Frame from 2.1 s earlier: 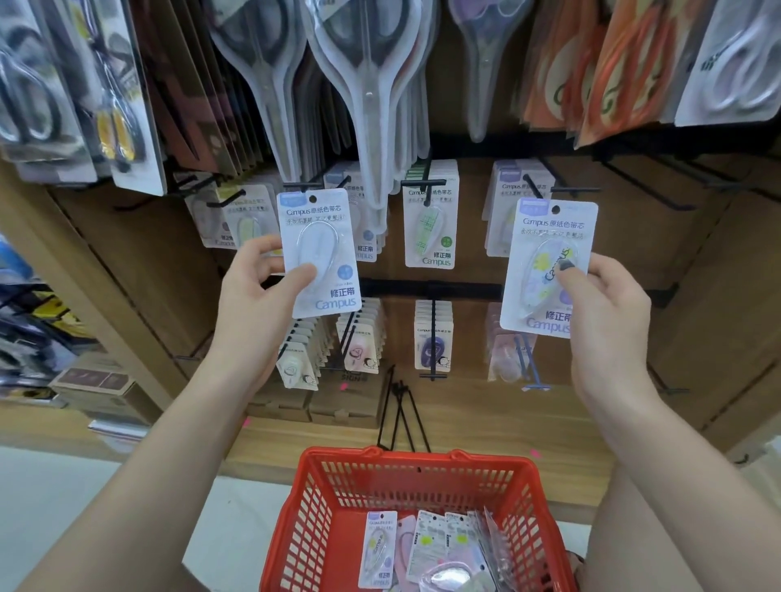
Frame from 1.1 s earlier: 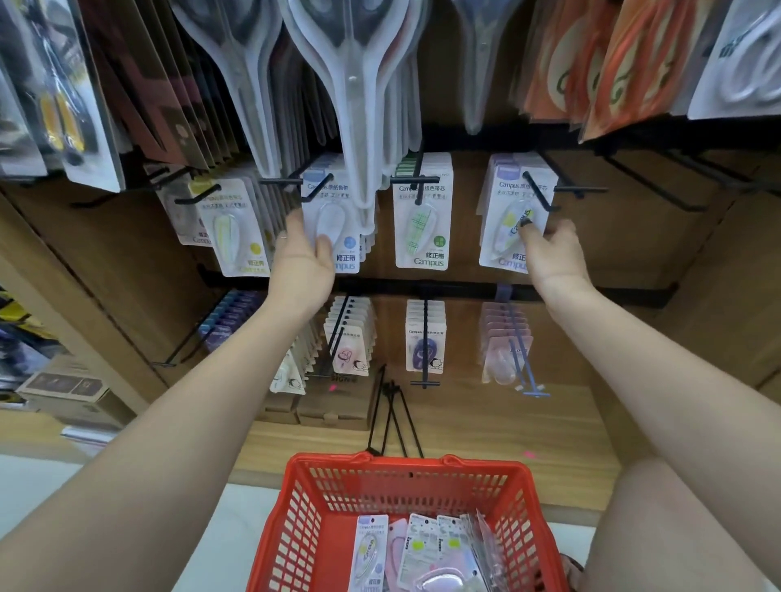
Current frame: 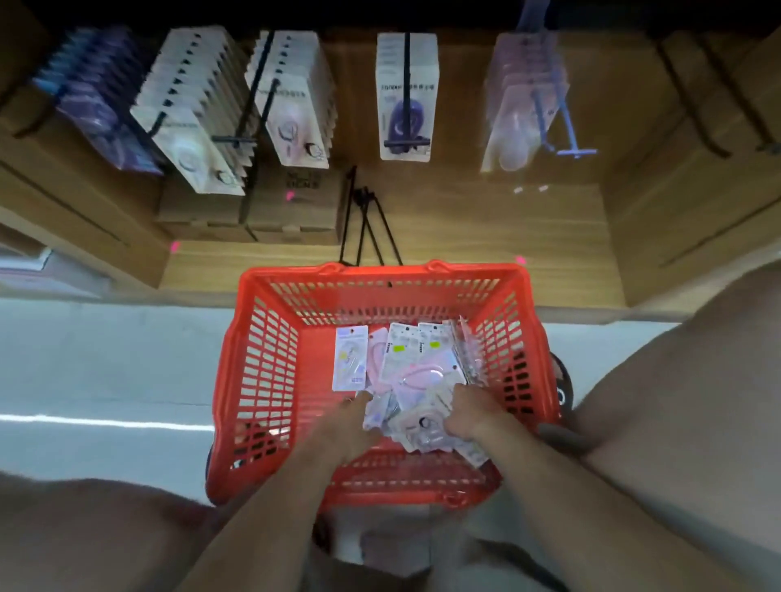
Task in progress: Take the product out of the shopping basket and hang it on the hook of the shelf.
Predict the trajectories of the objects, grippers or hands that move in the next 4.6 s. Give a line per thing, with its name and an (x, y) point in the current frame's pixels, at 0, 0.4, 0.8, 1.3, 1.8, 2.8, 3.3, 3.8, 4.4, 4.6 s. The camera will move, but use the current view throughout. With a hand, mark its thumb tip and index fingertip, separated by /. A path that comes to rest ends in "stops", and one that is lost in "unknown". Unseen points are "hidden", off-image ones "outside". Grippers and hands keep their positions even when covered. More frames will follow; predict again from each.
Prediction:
blue Campus correction tape pack: hidden hidden hidden (413, 385) (372, 393) (377, 403) (370, 404) (366, 387) (353, 346) (353, 338)
dark purple correction tape on cartoon card: hidden hidden hidden hidden hidden hidden (480, 437) (426, 412) (400, 348) (401, 345)
pale pink correction tape on cartoon card: hidden hidden hidden hidden (356, 369) (367, 371) (359, 374) (357, 365) (348, 327) (348, 319)
pink correction tape on cartoon card: (426, 422) (431, 412) (432, 412) (448, 432) (441, 440) (436, 436) (445, 437) stops
left hand: (381, 428)/(368, 394) (424, 441)/(403, 407) (422, 451)/(409, 412) (418, 399)/(403, 394) (368, 386)/(353, 388) (375, 396)/(364, 384) (370, 392)/(357, 384) (369, 387)/(357, 374) (362, 350)/(353, 342) (360, 347)/(353, 336)
right hand: (447, 414)/(457, 399) (453, 434)/(463, 398) (454, 439)/(456, 402) (416, 386)/(430, 364) (453, 430)/(457, 418) (462, 445)/(456, 428) (474, 422)/(465, 412) (434, 395)/(424, 391) (413, 348)/(404, 352) (409, 336)/(395, 341)

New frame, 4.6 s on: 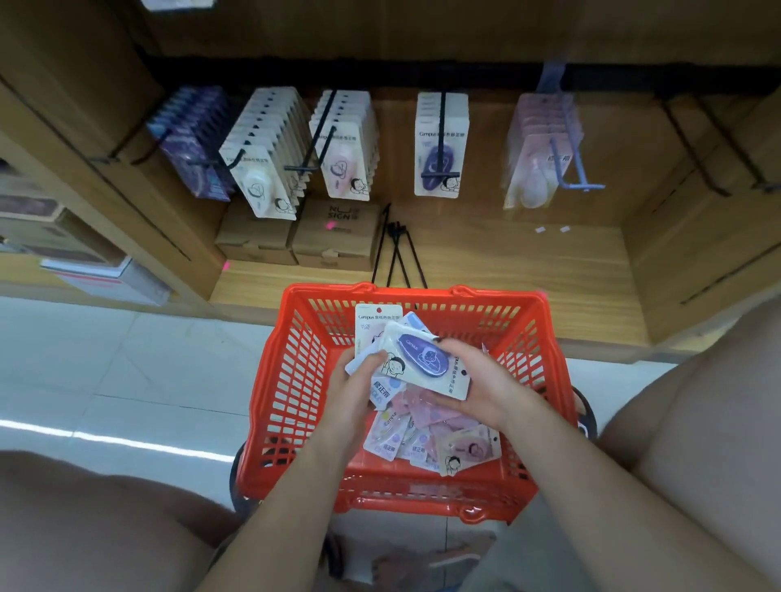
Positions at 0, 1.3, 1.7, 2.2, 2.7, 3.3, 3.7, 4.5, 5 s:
blue Campus correction tape pack: (381, 348) (434, 239) (437, 197) (442, 130) outside outside outside outside outside
dark purple correction tape on cartoon card: (425, 359) (416, 304) (417, 260) (377, 208) (251, 95) (174, 103) (210, 116) (252, 126) (350, 229)
pale pink correction tape on cartoon card: (377, 330) (390, 242) (392, 203) (362, 141) (253, 94) (113, 35) (150, 47) (201, 89) (260, 195)
left hand: (386, 356)/(381, 347) (399, 302)/(403, 274) (419, 256)/(403, 242) (377, 202)/(377, 180) (238, 80)/(248, 73) (153, 91)/(154, 85) (188, 105)/(180, 96) (230, 113)/(223, 109) (265, 219)/(259, 179)
right hand: (432, 350)/(419, 355) (424, 261)/(425, 265) (447, 205)/(429, 222) (480, 141)/(480, 149) outside outside outside (254, 105)/(270, 125) (363, 236)/(360, 224)

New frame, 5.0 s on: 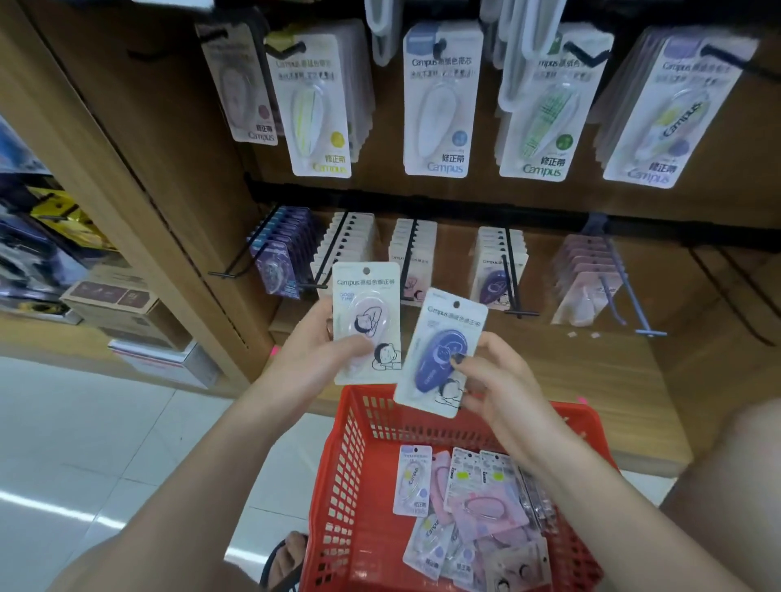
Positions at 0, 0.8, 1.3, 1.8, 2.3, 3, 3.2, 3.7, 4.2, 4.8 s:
dark purple correction tape on cartoon card: (441, 354) (507, 360) (508, 354) (512, 357) (513, 356) (507, 358) (509, 360) (510, 359) (511, 358) (513, 350)
pale pink correction tape on cartoon card: (367, 322) (398, 352) (395, 344) (401, 342) (394, 340) (387, 341) (394, 343) (388, 343) (390, 341) (398, 324)
left hand: (371, 344)/(367, 308) (405, 374)/(405, 341) (402, 355)/(399, 330) (406, 352)/(402, 328) (399, 348)/(397, 325) (387, 346)/(382, 326) (394, 348)/(399, 327) (385, 341)/(380, 312) (386, 340)/(386, 312) (397, 328)/(390, 298)
right hand: (454, 362)/(449, 350) (516, 369)/(515, 354) (519, 364)/(517, 350) (523, 365)/(519, 345) (525, 362)/(526, 343) (523, 365)/(519, 339) (524, 366)/(520, 341) (525, 363)/(518, 344) (523, 363)/(518, 346) (523, 360)/(525, 343)

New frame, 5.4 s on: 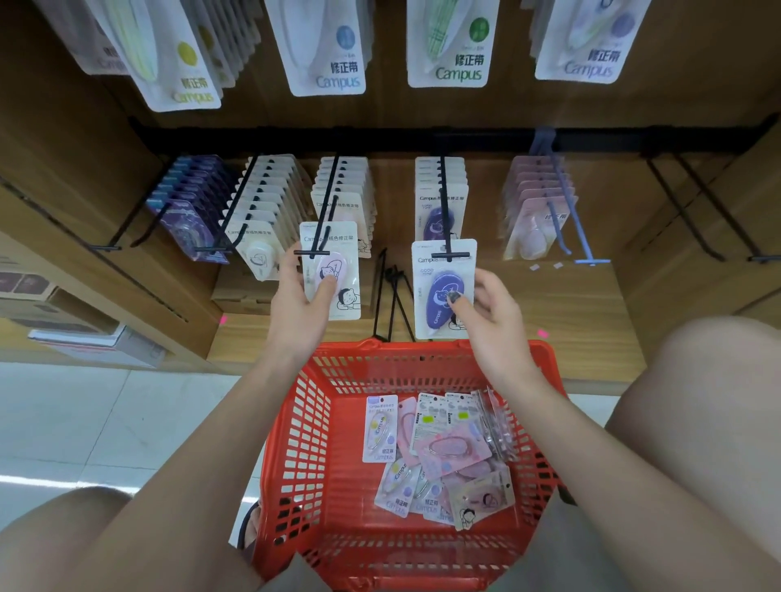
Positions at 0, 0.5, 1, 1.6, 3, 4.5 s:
dark purple correction tape on cartoon card: (443, 289) (444, 267) (439, 231) (438, 223) stops
pale pink correction tape on cartoon card: (331, 271) (333, 266) (340, 240) (341, 232) stops
purple and yellow Campus correction tape pack: (379, 428) (379, 428) (379, 428) (379, 428) (381, 421) (401, 458)
left hand: (330, 276)/(314, 246) (330, 272)/(307, 240) (339, 248)/(328, 239) (357, 321)/(324, 304) (396, 442)/(359, 434) (418, 476)/(409, 466)
right hand: (456, 299)/(453, 277) (455, 273)/(454, 263) (442, 238)/(446, 239) (472, 332)/(480, 321) (465, 458)/(460, 434) (483, 429)/(493, 412)

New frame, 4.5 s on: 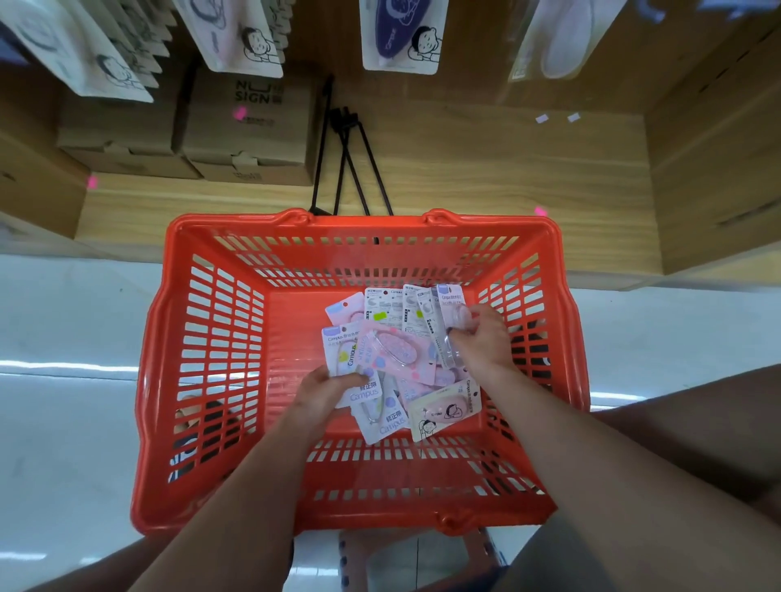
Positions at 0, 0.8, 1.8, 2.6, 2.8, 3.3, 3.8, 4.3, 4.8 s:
purple and yellow Campus correction tape pack: (350, 364) (310, 362) (303, 290) (209, 72) (170, 37) outside hidden hidden hidden
purple and yellow Campus correction tape pack: (378, 413) (336, 416) (316, 376) (310, 319) (281, 327) (199, 270) outside hidden hidden
blue Campus correction tape pack: (454, 317) (432, 337) (453, 332) (404, 147) (327, 132) (352, 35) hidden hidden hidden
blue Campus correction tape pack: hidden hidden (417, 344) (294, 147) (228, 113) outside hidden hidden hidden
left hand: (371, 382)/(361, 370) (326, 375)/(313, 374) (314, 327)/(302, 309) (236, 113)/(263, 78) (208, 69)/(231, 47) outside unknown
right hand: (452, 330)/(466, 310) (415, 353)/(436, 339) (427, 359)/(440, 333) (339, 217)/(357, 115) (265, 158)/(277, 86) (360, 78)/outside unknown

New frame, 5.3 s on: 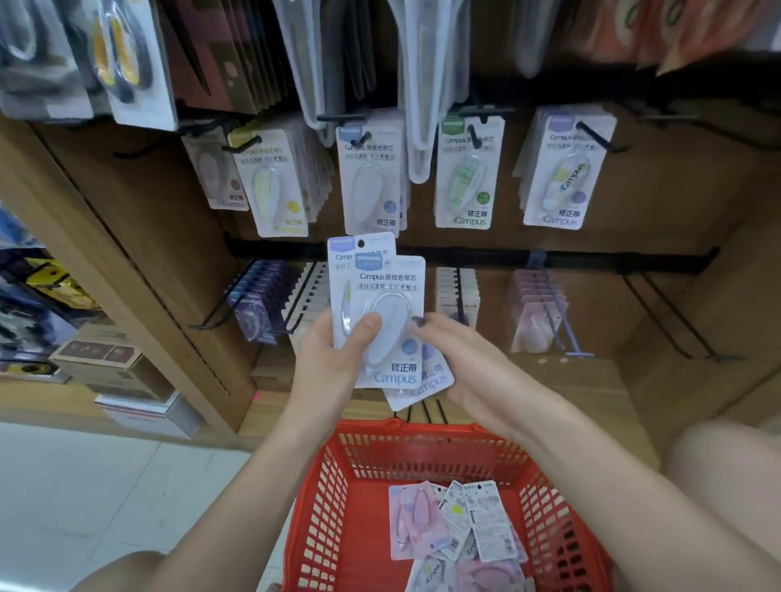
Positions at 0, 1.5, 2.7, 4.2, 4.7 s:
purple and yellow Campus correction tape pack: (353, 283) (491, 221) (506, 219) (611, 223) (624, 219)
purple and yellow Campus correction tape pack: (419, 376) (621, 219) (604, 130) stops
blue Campus correction tape pack: (388, 321) (481, 284) (487, 284) (362, 204) (363, 196)
left hand: (373, 309)/(378, 296) (502, 269)/(486, 254) (499, 264)/(503, 257) (364, 175)/(363, 186) (367, 172)/(356, 179)
right hand: (409, 322)/(387, 322) (637, 226)/(651, 199) (526, 232)/(490, 244) (641, 211)/(629, 204) (655, 212)/(638, 198)

